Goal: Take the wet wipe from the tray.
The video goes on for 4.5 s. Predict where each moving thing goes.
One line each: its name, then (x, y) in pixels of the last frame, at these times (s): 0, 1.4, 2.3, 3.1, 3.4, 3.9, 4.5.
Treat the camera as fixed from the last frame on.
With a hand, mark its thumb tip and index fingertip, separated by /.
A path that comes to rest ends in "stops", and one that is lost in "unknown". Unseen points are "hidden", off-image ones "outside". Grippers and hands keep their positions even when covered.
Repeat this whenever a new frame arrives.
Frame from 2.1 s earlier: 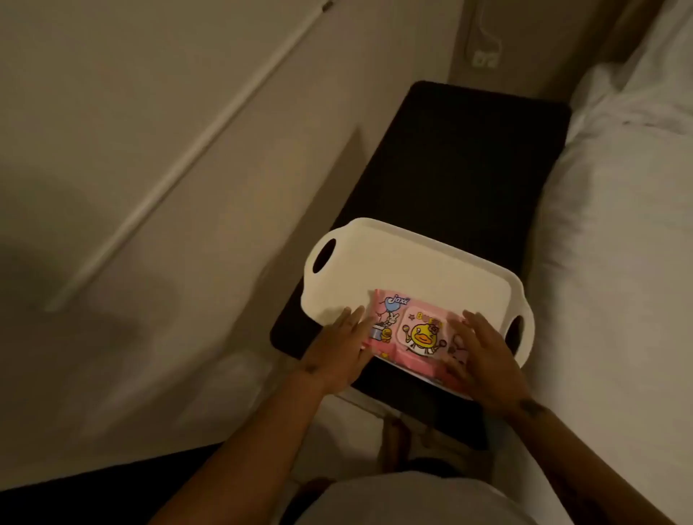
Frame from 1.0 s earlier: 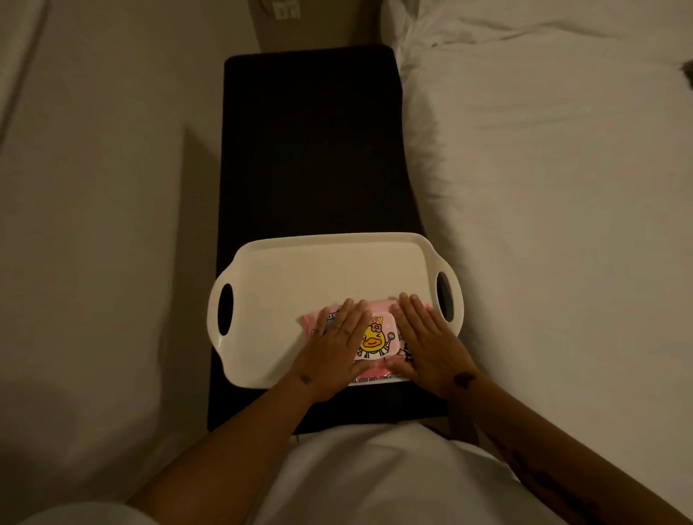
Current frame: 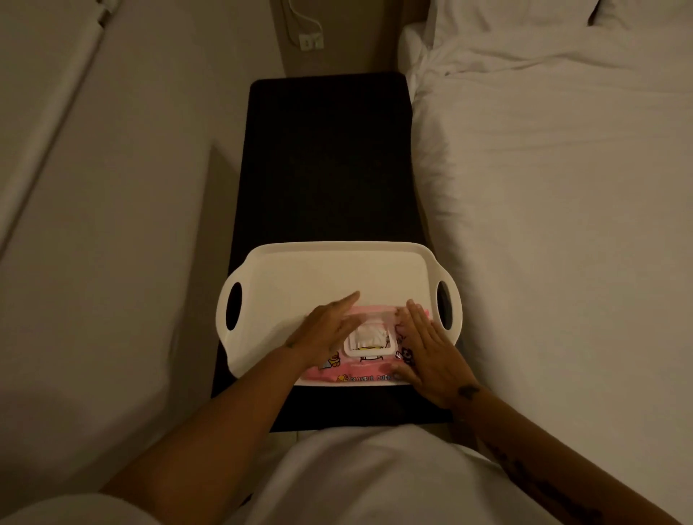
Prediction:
white wet wipe: hidden hidden (371, 338) (367, 341) (370, 339) (380, 338) (381, 325)
left hand: (364, 315)/(360, 290) (375, 342)/(374, 315) (346, 338)/(349, 317) (357, 360)/(346, 314) (357, 363)/(345, 314) (357, 362)/(345, 314) (359, 354)/(360, 330)
right hand: (385, 361)/(401, 305) (385, 356)/(392, 321) (383, 355)/(390, 322) (376, 340)/(379, 340) (384, 339)/(385, 344) (404, 342)/(397, 325) (412, 325)/(406, 316)

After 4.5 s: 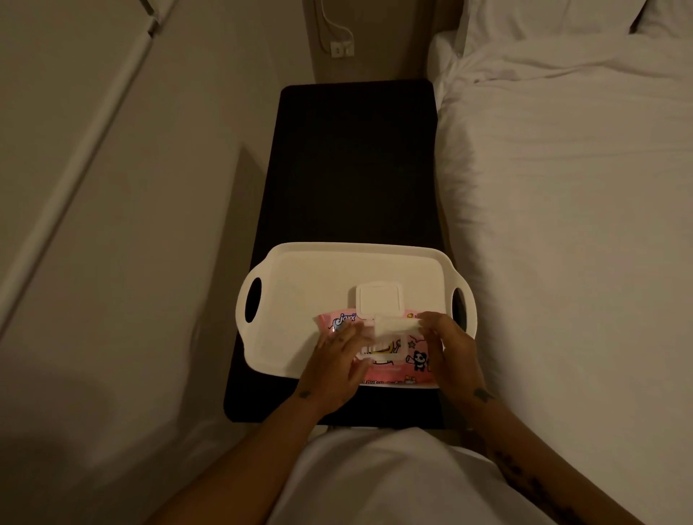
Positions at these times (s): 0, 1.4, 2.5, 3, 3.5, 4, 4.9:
white wet wipe: (394, 327) (337, 340) (338, 335) (342, 340) (346, 338) (345, 341) (298, 338)
left hand: (370, 354)/(373, 331) (323, 345)/(318, 325) (323, 341)/(318, 324) (327, 350)/(325, 327) (330, 341)/(327, 319) (327, 342)/(322, 319) (293, 351)/(287, 348)
right hand: (425, 329)/(420, 320) (374, 301)/(380, 272) (376, 381)/(373, 348) (380, 351)/(373, 339) (366, 327)/(360, 332) (360, 325)/(359, 332) (299, 306)/(300, 317)

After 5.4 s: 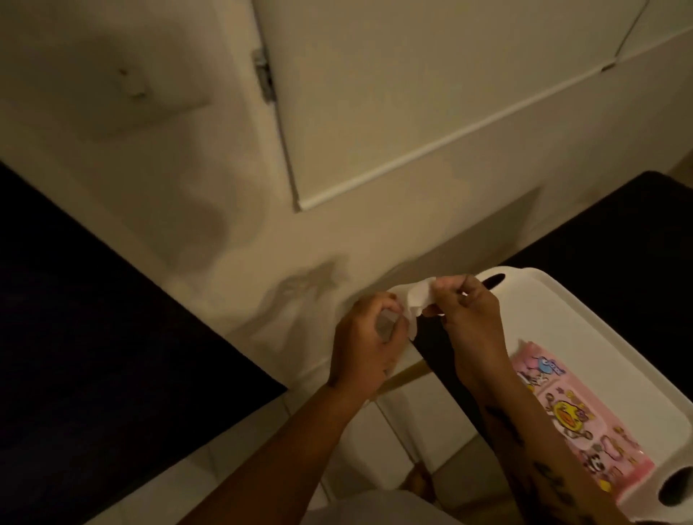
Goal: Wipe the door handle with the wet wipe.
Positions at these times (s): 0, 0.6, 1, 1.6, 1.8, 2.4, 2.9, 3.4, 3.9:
white wet wipe: (407, 302) (105, 383) outside hidden hidden hidden hidden hidden hidden
left hand: (412, 315)/(402, 306) (74, 364)/(94, 367) outside unknown
right hand: (432, 283)/(428, 286) (112, 317)/(106, 311) outside unknown

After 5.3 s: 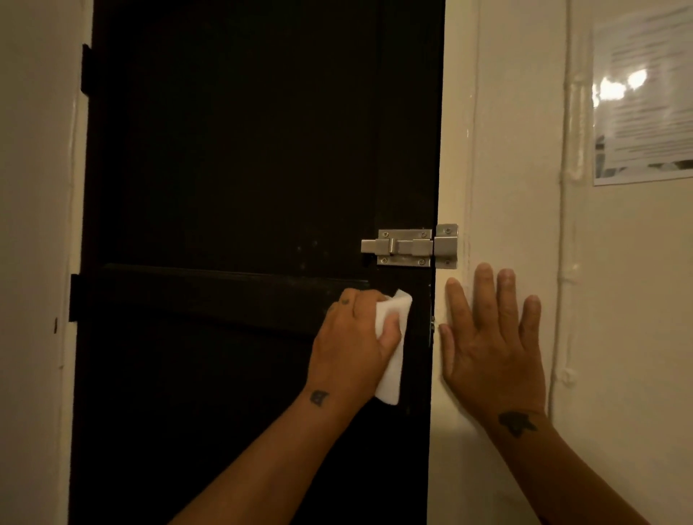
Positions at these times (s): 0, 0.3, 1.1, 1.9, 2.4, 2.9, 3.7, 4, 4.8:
white wet wipe: (391, 345) (391, 343) (397, 348) (396, 323) (384, 350) (381, 343) (366, 374) (332, 282) (343, 339)
left hand: (402, 311)/(387, 292) (399, 313)/(383, 298) (386, 290)/(372, 282) (394, 340)/(387, 306) (393, 333)/(396, 298) (378, 355)/(399, 332) (353, 362)/(381, 341) (318, 275)/(336, 251) (332, 358)/(345, 304)

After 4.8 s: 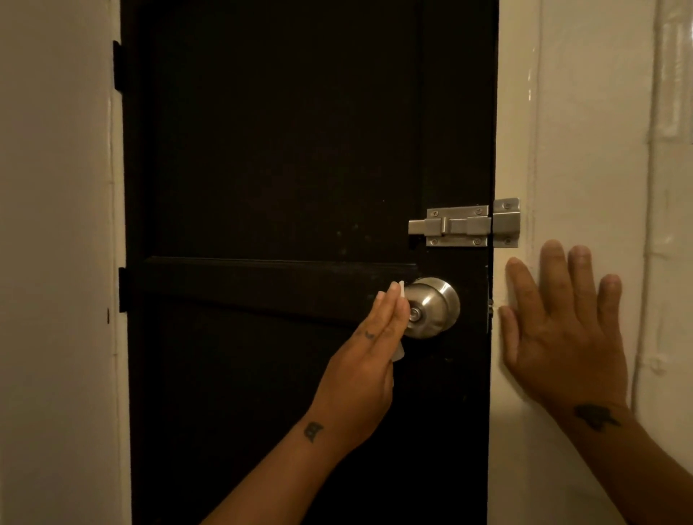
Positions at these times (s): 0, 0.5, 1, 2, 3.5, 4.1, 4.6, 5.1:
white wet wipe: (398, 325) (393, 305) (408, 390) (424, 313) (408, 345) (413, 335) (409, 310) (434, 303)
left hand: (387, 345)/(399, 289) (399, 345)/(402, 307) (386, 360)/(406, 314) (418, 339)/(423, 278) (411, 379)/(412, 327) (397, 349)/(412, 293) (394, 298)/(422, 265) (428, 301)/(435, 259)

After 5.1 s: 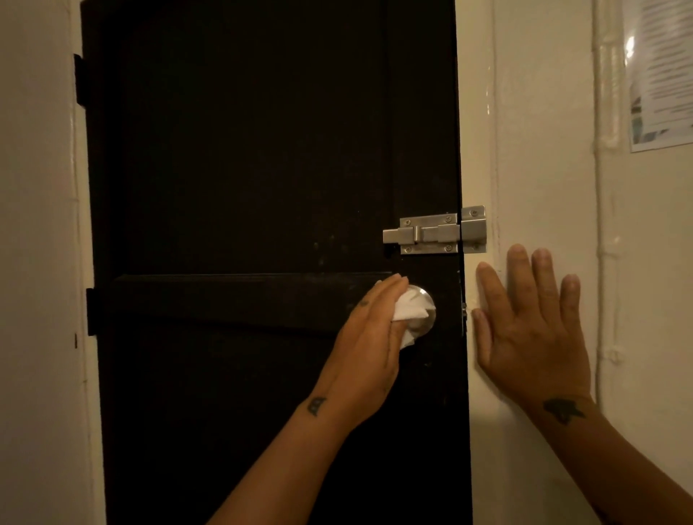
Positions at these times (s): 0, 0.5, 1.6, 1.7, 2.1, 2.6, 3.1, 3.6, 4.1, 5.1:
white wet wipe: (410, 311) (403, 304) (387, 312) (383, 319) (381, 335) (391, 334) (400, 336) (379, 342) (409, 303) (405, 349)
left hand: (404, 309)/(409, 267) (422, 350)/(429, 309) (375, 295)/(394, 279) (371, 312)/(382, 284) (368, 322)/(390, 307) (380, 338)/(369, 305) (409, 353)/(374, 321) (368, 343)/(352, 299) (418, 354)/(451, 310) (398, 399)/(422, 354)

